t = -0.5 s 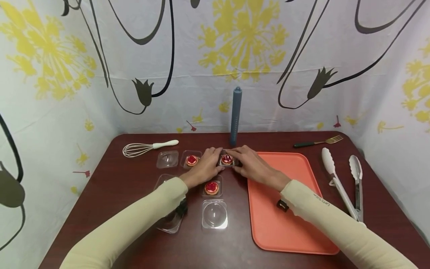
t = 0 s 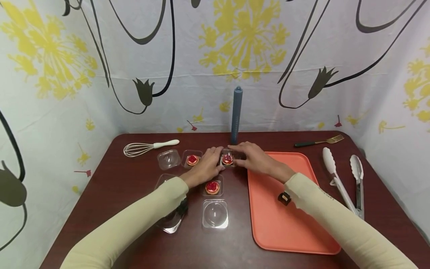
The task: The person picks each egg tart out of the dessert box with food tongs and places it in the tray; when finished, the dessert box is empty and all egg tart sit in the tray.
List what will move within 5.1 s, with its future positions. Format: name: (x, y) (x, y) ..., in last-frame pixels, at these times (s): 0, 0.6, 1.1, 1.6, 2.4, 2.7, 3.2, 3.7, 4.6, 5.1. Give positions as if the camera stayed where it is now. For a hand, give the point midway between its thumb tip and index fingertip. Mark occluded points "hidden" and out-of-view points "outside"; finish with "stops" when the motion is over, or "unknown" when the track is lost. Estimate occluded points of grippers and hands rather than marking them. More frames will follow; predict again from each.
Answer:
clear plastic domed lid: (228, 156) (225, 144) (211, 160) (197, 180) (202, 206) (216, 212) (238, 215) (237, 214) stops
left hand: (228, 157) (222, 144) (207, 157) (191, 176) (196, 206) (211, 215) (229, 220) (225, 220) (202, 196) (193, 171)
right hand: (234, 154) (233, 145) (222, 157) (209, 174) (213, 195) (226, 200) (245, 205) (246, 205) (258, 191) (285, 178)

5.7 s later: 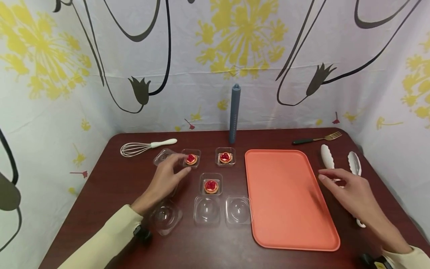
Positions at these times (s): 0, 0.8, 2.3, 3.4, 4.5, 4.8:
white-tipped food tongs: (344, 176) (344, 176) (345, 168) (303, 156) (257, 153) (248, 151)
right hand: (323, 174) (354, 179) (348, 180) (310, 167) (266, 160) (258, 157)

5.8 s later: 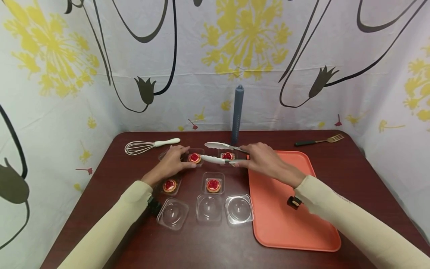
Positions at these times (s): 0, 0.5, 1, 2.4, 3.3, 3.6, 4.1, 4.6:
white-tipped food tongs: (230, 154) (220, 155) (216, 153) (213, 152) (215, 151) (223, 150) (239, 152) (260, 154)
egg tart with red topping: (194, 158) (194, 158) (194, 158) (194, 157) (196, 152) (201, 151) (217, 149) (234, 147)
right hand: (240, 157) (231, 160) (228, 160) (223, 159) (226, 160) (235, 160) (251, 158) (272, 160)

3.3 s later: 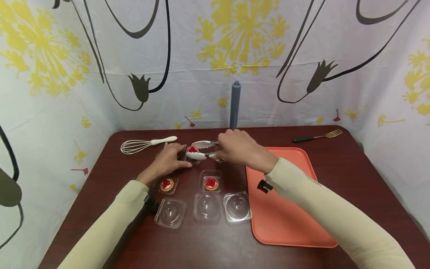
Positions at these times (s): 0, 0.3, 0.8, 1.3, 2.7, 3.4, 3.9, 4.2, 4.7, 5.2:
white-tipped food tongs: (212, 149) (221, 148) (237, 150) (258, 152) (282, 165) (282, 163) (284, 161) (281, 161) (272, 161) (256, 160)
egg tart with red topping: (193, 151) (198, 149) (214, 147) (232, 145) (257, 158) stops
left hand: (192, 155) (192, 155) (192, 155) (193, 155) (192, 155) (192, 155) (192, 153) (193, 150) (178, 155) (164, 170)
right hand: (223, 158) (233, 159) (249, 156) (270, 157) (296, 173) (294, 168) (296, 168) (292, 169) (287, 170) (268, 170)

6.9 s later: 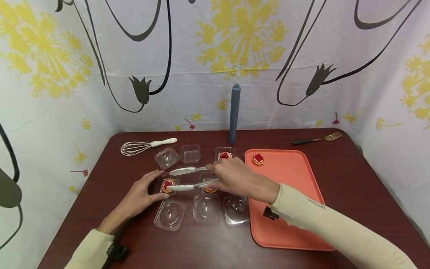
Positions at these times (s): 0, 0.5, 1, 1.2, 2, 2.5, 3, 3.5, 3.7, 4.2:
white-tipped food tongs: (198, 178) (191, 178) (188, 178) (188, 178) (187, 177) (198, 172) (215, 164) (234, 157) (242, 156) (265, 156)
egg tart with red topping: (168, 185) (168, 185) (168, 184) (168, 184) (168, 180) (178, 174) (193, 162) (212, 154) (221, 151) (242, 150)
right hand: (212, 183) (207, 184) (203, 186) (200, 185) (202, 186) (213, 182) (227, 170) (245, 164) (254, 162) (275, 160)

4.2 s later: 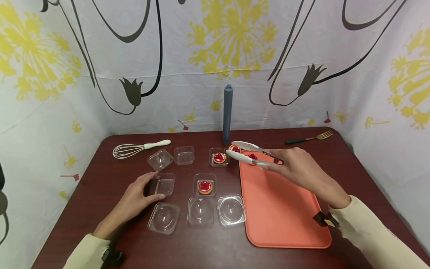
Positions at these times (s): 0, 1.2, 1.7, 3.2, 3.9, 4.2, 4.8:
white-tipped food tongs: (258, 156) (293, 166) (296, 169) (283, 164) (270, 169) (259, 174) (241, 181)
egg tart with red topping: (235, 150) (269, 156) (273, 159) (258, 159) stops
left hand: (164, 183) (165, 183) (165, 183) (162, 181) (175, 181) (188, 182) (202, 181)
right hand: (268, 160) (307, 172) (309, 174) (296, 170) (286, 178) (273, 179) (255, 184)

